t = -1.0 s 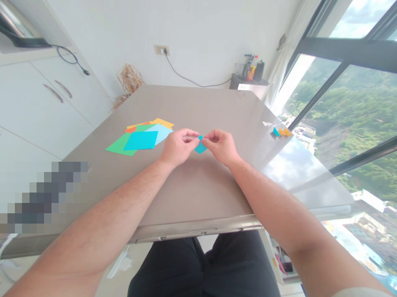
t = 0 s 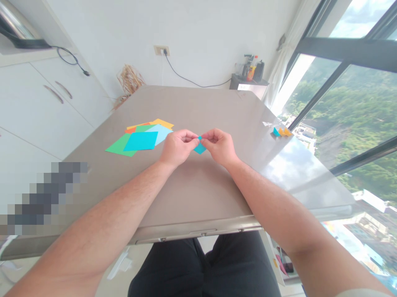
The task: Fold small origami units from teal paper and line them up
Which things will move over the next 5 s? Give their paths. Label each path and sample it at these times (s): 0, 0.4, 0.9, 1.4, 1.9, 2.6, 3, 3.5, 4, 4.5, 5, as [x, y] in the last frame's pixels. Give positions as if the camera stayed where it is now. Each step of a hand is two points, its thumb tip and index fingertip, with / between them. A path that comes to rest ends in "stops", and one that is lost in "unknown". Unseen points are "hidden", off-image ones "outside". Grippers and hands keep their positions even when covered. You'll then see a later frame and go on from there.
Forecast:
folded teal origami paper: [200, 147] [199, 150] [196, 146] [196, 142] [195, 141] [200, 148] [196, 131] [197, 128] [194, 127] stops
left hand: [199, 140]/[198, 140] [198, 141]/[197, 142] [193, 138]/[192, 140] [191, 133]/[190, 137] [192, 134]/[190, 137] [195, 146]/[192, 149] [191, 134]/[189, 136] [194, 132]/[190, 136] [192, 132]/[188, 136] [194, 131]/[191, 136] [190, 131]/[187, 135]
right hand: [202, 141]/[203, 140] [201, 143]/[202, 142] [198, 145]/[200, 139] [198, 139]/[204, 143] [199, 140]/[205, 145] [203, 147]/[207, 149] [197, 143]/[199, 135] [197, 137]/[202, 143] [199, 139]/[198, 141] stops

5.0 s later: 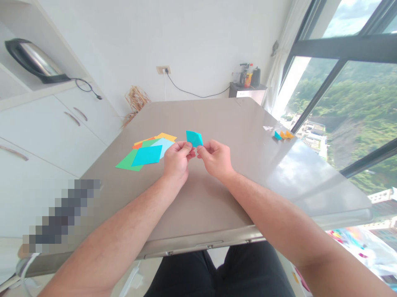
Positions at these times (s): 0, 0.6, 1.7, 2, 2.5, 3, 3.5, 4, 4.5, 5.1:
folded teal origami paper: [195, 139] [197, 139] [194, 148] stops
left hand: [191, 143]/[190, 147] [196, 144]/[193, 148] [201, 147]/[197, 147] [200, 146]/[196, 147] [201, 147]/[197, 147] [201, 146]/[197, 146] [198, 144]/[194, 145] [201, 146]/[198, 146] [200, 144]/[198, 145] [202, 147]/[201, 146]

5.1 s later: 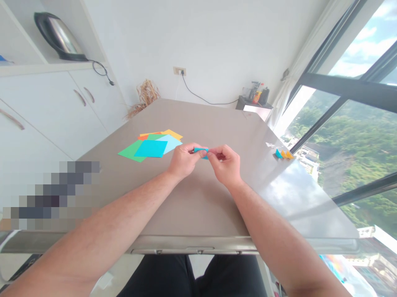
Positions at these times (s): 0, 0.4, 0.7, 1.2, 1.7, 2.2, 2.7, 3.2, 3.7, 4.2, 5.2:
folded teal origami paper: [202, 153] [201, 153] [201, 154] [201, 156] [202, 155] [202, 155] [205, 157] [209, 159] [208, 158] [213, 156] [206, 156]
left hand: [209, 151]/[207, 150] [210, 151]/[206, 151] [208, 152]/[205, 152] [208, 152]/[203, 153] [208, 153]/[204, 154] [209, 152]/[205, 153] [212, 152]/[208, 153] [201, 151]/[193, 142] [140, 164]/[123, 152] [216, 161]/[212, 155] [213, 150]/[208, 149]
right hand: [210, 154]/[209, 156] [209, 154]/[209, 155] [209, 155]/[209, 156] [210, 155]/[207, 155] [209, 154]/[209, 156] [210, 153]/[211, 153] [212, 154]/[213, 159] [215, 155]/[216, 159] [216, 156]/[217, 160] [218, 155]/[218, 158] [209, 153]/[212, 157]

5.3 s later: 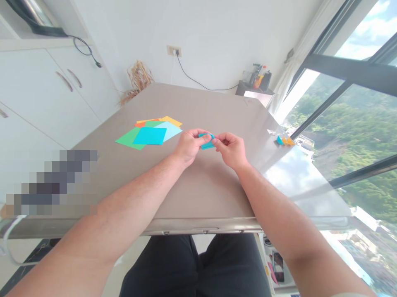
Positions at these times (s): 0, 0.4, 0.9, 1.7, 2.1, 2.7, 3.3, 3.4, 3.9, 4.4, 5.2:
folded teal origami paper: [208, 142] [208, 142] [210, 145] [209, 148] [210, 157] [212, 155] [211, 152] [211, 153] [210, 151] [209, 139] [210, 140]
left hand: [215, 135]/[209, 135] [215, 136]/[210, 136] [213, 135]/[211, 137] [212, 138]/[210, 142] [211, 147]/[210, 149] [214, 146]/[211, 148] [210, 144]/[209, 146] [211, 145]/[209, 146] [210, 143]/[208, 145] [207, 140]/[203, 135] [210, 143]/[208, 134]
right hand: [210, 139]/[214, 143] [211, 137]/[215, 144] [214, 139]/[218, 145] [212, 142]/[215, 147] [214, 150]/[216, 153] [215, 148]/[217, 151] [216, 146]/[218, 149] [216, 146]/[218, 150] [215, 146]/[218, 150] [218, 135]/[217, 137] [217, 141]/[213, 133]

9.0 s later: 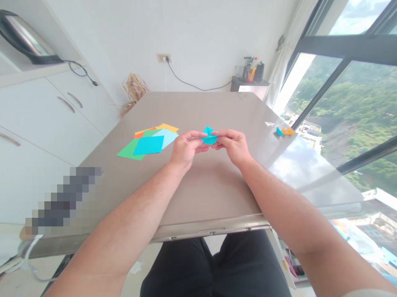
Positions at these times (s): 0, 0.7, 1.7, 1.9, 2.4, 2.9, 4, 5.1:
left hand: [207, 140]/[204, 136] [207, 138]/[200, 134] [209, 140]/[202, 132] [208, 140]/[201, 132] [207, 139]/[199, 130] [209, 136]/[202, 135] [203, 135]/[205, 136] [201, 137]/[202, 139]
right hand: [219, 140]/[212, 136] [215, 140]/[212, 138] [210, 141]/[214, 142] [209, 141]/[213, 143] [210, 139]/[212, 142] [210, 138]/[214, 142] stops

